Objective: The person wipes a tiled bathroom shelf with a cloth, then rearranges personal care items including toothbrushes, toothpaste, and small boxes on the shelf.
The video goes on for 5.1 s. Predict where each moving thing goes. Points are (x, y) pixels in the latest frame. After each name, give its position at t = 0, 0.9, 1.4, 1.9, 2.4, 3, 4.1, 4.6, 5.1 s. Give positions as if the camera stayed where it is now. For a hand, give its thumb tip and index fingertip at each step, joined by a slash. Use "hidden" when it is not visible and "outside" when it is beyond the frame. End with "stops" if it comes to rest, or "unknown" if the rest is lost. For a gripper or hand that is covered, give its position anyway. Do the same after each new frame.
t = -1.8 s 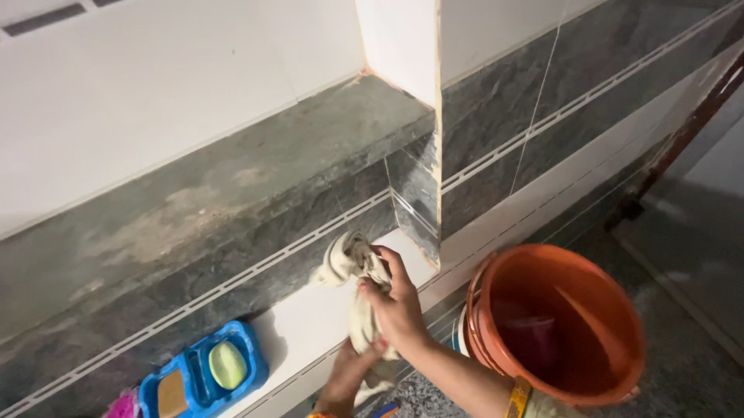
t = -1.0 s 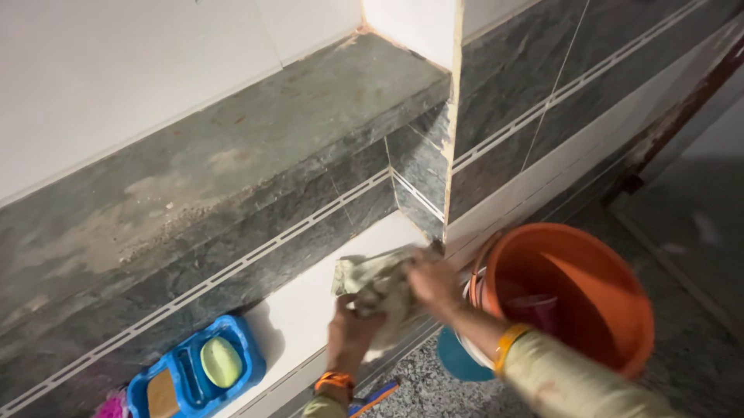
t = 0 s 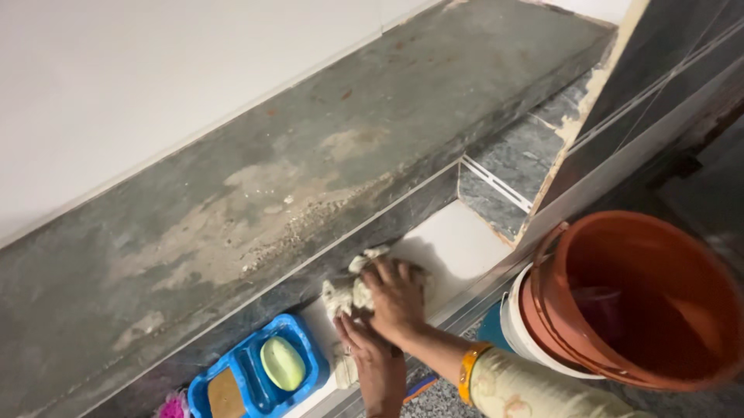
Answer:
beige cleaning cloth: (358, 297) (454, 244) (347, 306) (452, 241) (352, 298) (470, 251) (358, 313) (448, 259) (371, 294)
left hand: (394, 342)/(343, 317) (424, 306)/(416, 300) (355, 334)/(329, 330) (438, 273)/(424, 250) (346, 306)/(338, 311) (474, 281)/(448, 260) (375, 342)/(346, 324) (480, 296)/(438, 265) (410, 319)/(367, 304)
right hand: (371, 313)/(367, 274) (458, 271)/(464, 235) (376, 319)/(361, 302) (463, 267)/(466, 225) (381, 325)/(372, 297) (475, 277)/(499, 239) (383, 340)/(366, 307) (483, 286)/(465, 245) (403, 312)/(385, 287)

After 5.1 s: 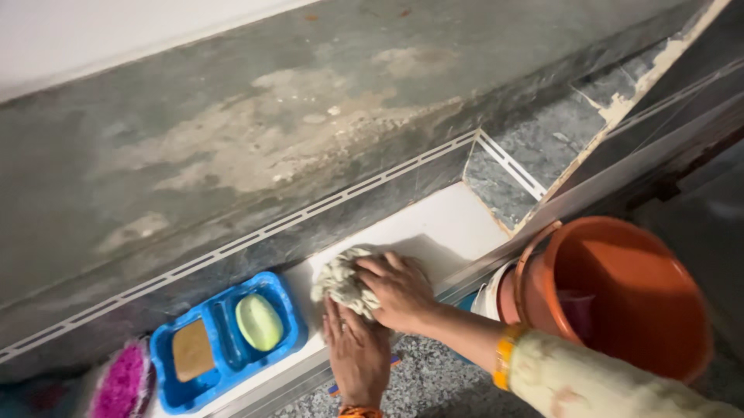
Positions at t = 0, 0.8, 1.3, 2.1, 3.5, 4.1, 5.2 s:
beige cleaning cloth: (346, 281) (433, 247) (336, 273) (371, 282) (414, 262) (417, 275) (407, 274)
left hand: (386, 316)/(340, 292) (448, 294)/(419, 250) (382, 301)/(344, 282) (401, 334)/(380, 285) (426, 292)/(398, 265) (429, 303)/(406, 274) (409, 298)/(394, 265)
right hand: (377, 306)/(362, 276) (451, 283)/(453, 237) (361, 296)/(351, 261) (376, 314)/(382, 290) (440, 286)/(425, 253) (448, 302)/(435, 265) (434, 305)/(424, 267)

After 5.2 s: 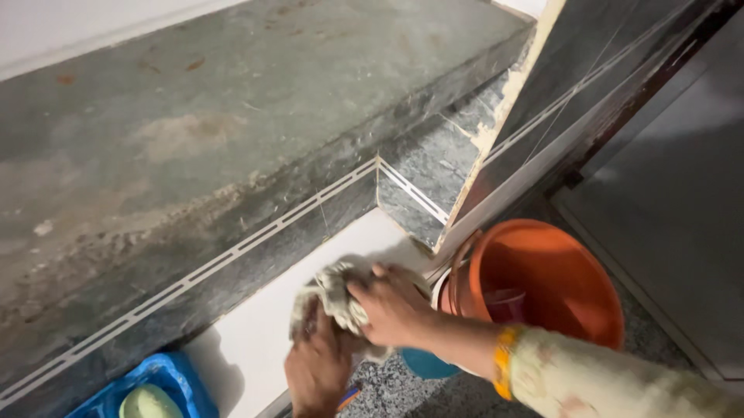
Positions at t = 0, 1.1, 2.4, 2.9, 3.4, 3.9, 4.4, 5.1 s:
beige cleaning cloth: (337, 297) (393, 247) (380, 275) (394, 269) (323, 284) (338, 307) (412, 290) (473, 307)
left hand: (342, 323)/(320, 291) (394, 283)/(379, 250) (379, 308)/(366, 282) (389, 309)/(383, 287) (334, 321)/(298, 288) (345, 352)/(330, 306) (407, 314)/(386, 286) (399, 288)/(405, 271)
right hand: (370, 324)/(354, 285) (418, 281)/(419, 244) (405, 304)/(420, 263) (406, 302)/(411, 267) (354, 318)/(338, 297) (348, 336)/(334, 293) (417, 333)/(409, 291) (455, 272)/(449, 265)

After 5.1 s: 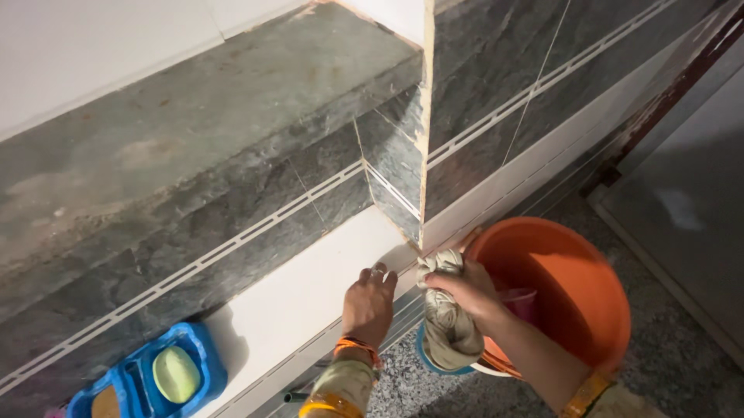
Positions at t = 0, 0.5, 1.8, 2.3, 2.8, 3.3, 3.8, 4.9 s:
beige cleaning cloth: (448, 316) (449, 321) (286, 294) (347, 256) (243, 304) (314, 270) (254, 298) (372, 240)
left hand: (382, 292)/(391, 278) (379, 291)/(390, 279) (281, 339)/(257, 309) (291, 350)/(255, 315) (272, 331)/(235, 289) (339, 325)/(323, 284) (287, 312)/(255, 293) (363, 257)/(363, 228)
right hand: (431, 280)/(430, 274) (432, 284)/(432, 275) (278, 310)/(272, 292) (357, 264)/(353, 230) (266, 302)/(257, 288) (312, 291)/(298, 277) (269, 311)/(246, 298) (380, 252)/(367, 221)

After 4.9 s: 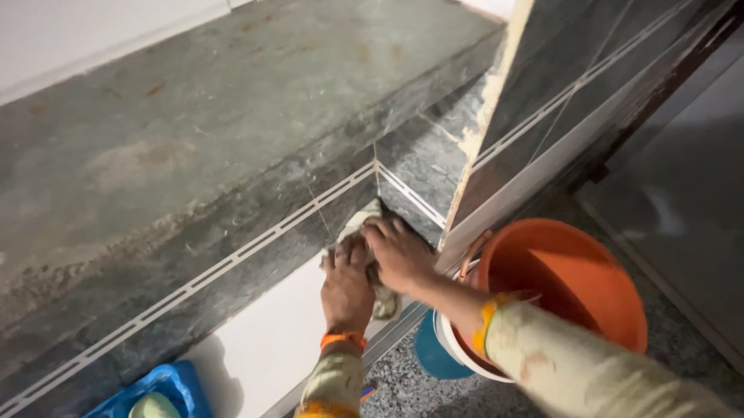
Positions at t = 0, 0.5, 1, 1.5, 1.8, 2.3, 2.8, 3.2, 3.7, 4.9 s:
beige cleaning cloth: (372, 250) (363, 268) (366, 282) (297, 283) (376, 253) (277, 298) (380, 254) (355, 380) outside hidden
left hand: (363, 270)/(361, 237) (356, 300)/(351, 264) (354, 338)/(357, 302) (307, 314)/(306, 297) (368, 280)/(370, 259) (283, 348)/(270, 325) (373, 295)/(370, 278) (337, 366)/(335, 343) outside unknown
right hand: (381, 263)/(365, 228) (369, 301)/(358, 261) (360, 324)/(365, 284) (307, 312)/(293, 283) (378, 285)/(376, 253) (286, 339)/(270, 304) (374, 295)/(375, 255) (341, 368)/(340, 333) outside unknown

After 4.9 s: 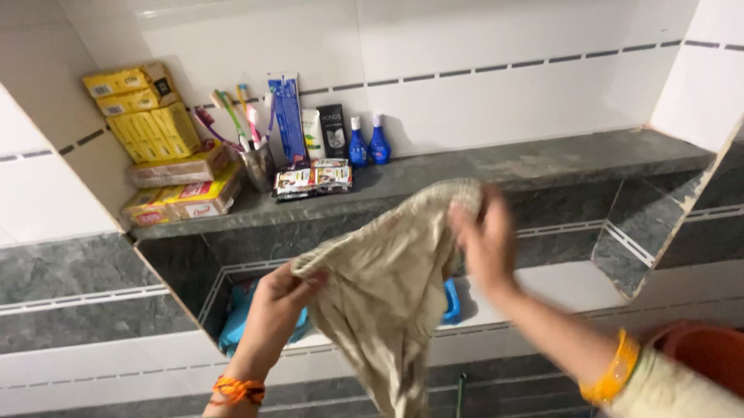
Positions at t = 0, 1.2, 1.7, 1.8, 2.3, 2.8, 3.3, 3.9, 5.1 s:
beige cleaning cloth: (389, 284) (373, 306) (397, 266) (410, 258) (386, 316) (430, 268) (456, 263) (537, 186) (600, 132)
left hand: (327, 282)/(335, 277) (358, 249)/(359, 228) (403, 322)/(393, 303) (403, 324)/(399, 308) (387, 268)/(366, 247) (403, 301)/(392, 258) (449, 253)/(437, 226) (494, 263)/(485, 246) (476, 135)/(458, 135)
right hand: (455, 211)/(461, 199) (357, 256)/(357, 217) (401, 189)/(396, 176) (411, 175)/(415, 167) (378, 319)/(375, 287) (468, 227)/(455, 221) (506, 278)/(513, 208) (544, 181)/(549, 143) (583, 143)/(591, 128)

